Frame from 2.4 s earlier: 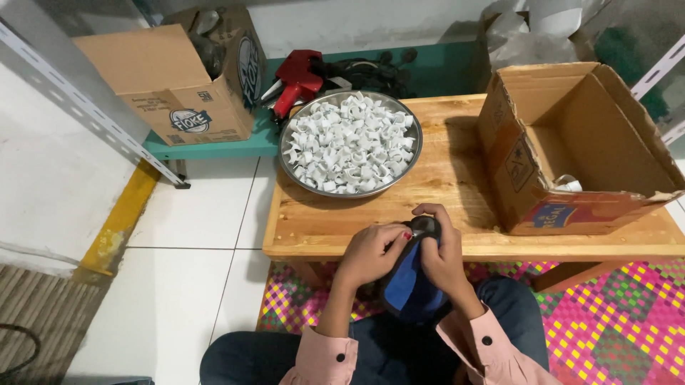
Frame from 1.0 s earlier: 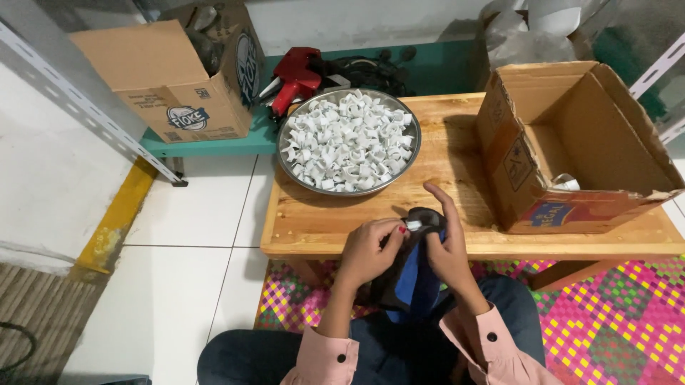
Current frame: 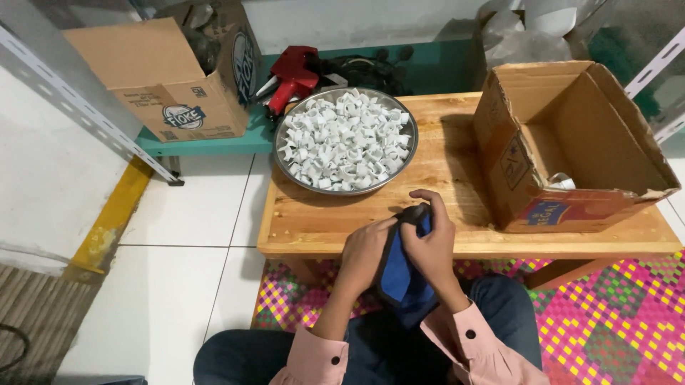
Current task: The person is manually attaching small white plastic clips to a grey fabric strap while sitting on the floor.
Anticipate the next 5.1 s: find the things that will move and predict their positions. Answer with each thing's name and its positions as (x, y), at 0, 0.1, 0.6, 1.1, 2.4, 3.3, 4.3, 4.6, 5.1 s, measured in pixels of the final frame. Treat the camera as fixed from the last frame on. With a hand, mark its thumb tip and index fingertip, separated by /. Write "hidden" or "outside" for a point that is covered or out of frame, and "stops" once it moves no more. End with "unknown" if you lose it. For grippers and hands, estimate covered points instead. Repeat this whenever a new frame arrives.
grey and blue cloth: (402, 264) (400, 263) (410, 245) (410, 249) (409, 255) (404, 261) stops
small white plastic cable clip: hidden hidden (379, 207) (402, 226) (407, 225) (402, 229) (408, 237) stops
left hand: (398, 232)/(403, 236) (399, 237)/(401, 239) (375, 216)/(383, 233) (393, 233)/(389, 252) (391, 223)/(398, 236) (392, 232)/(387, 257) (396, 234)/(392, 258) stops
right hand: (412, 221)/(411, 195) (415, 226)/(409, 201) (448, 211)/(449, 178) (411, 228)/(409, 203) (408, 229)/(400, 219) (407, 232)/(402, 237) (407, 235)/(408, 242) (406, 230)/(412, 244) (405, 233)/(405, 239)

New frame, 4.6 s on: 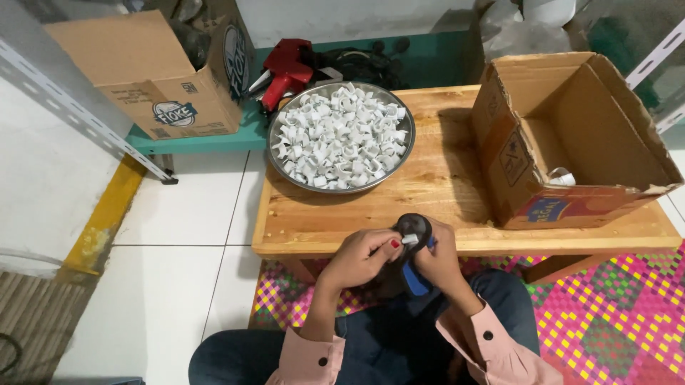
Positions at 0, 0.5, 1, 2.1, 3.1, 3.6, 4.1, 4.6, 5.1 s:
grey and blue cloth: (408, 262) (406, 259) (420, 251) (414, 257) (411, 249) (404, 257) (409, 256) (416, 252) (408, 258)
small white plastic cable clip: (410, 240) (408, 237) (403, 223) (403, 229) (397, 220) (396, 224) (396, 228) (394, 227) (402, 242)
left hand: (399, 240)/(393, 261) (397, 236)/(395, 257) (389, 225)/(394, 250) (396, 236)/(392, 253) (397, 227)/(393, 225) (388, 225)/(389, 234) (388, 224)/(390, 235) (375, 220)/(383, 237) (394, 233)/(401, 236)
right hand: (404, 229)/(410, 243) (403, 231)/(403, 238) (407, 225)/(410, 235) (417, 223)/(412, 238) (409, 226)/(405, 212) (406, 238)/(399, 236) (408, 231)/(400, 236) (419, 220)/(414, 223) (411, 236)/(403, 234)

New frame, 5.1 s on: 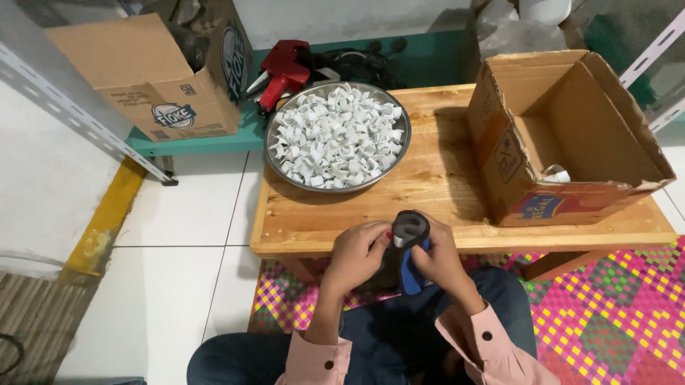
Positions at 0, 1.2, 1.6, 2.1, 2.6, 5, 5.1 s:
grey and blue cloth: (404, 257) (401, 249) (401, 249) (403, 252) (399, 255) (425, 336) (411, 332)
small white plastic cable clip: (397, 241) (391, 227) (379, 230) (386, 226) (380, 222) hidden hidden
left hand: (389, 231)/(397, 235) (381, 218)/(383, 222) (369, 216)/(367, 231) (384, 224)/(376, 224) (375, 215)/(377, 216) (368, 223)/(374, 236) (375, 227)/(375, 242)
right hand: (406, 235)/(399, 233) (402, 226)/(398, 214) (410, 224)/(403, 215) (406, 227)/(401, 221) (393, 238)/(397, 229) (433, 364)/(424, 359) (435, 323)/(426, 318)

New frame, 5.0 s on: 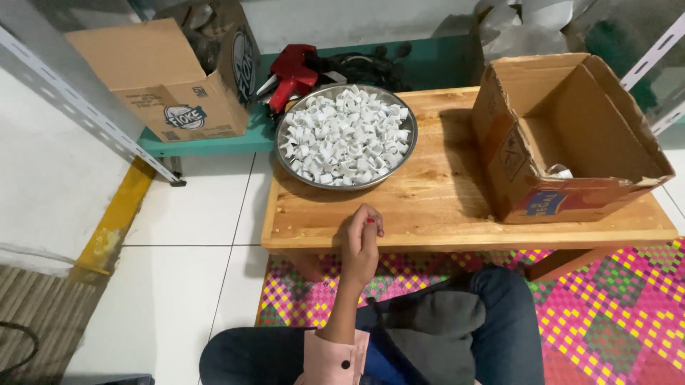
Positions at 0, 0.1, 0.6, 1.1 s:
grey and blue cloth: (428, 337) (414, 333) (381, 321) (383, 322)
left hand: (374, 221)/(379, 234) (381, 226)/(380, 240) (364, 303)/(347, 305) (358, 312)/(355, 319)
right hand: (437, 365)/(428, 360) (438, 324)/(429, 318) (403, 335)/(395, 338) (407, 344)/(396, 340)

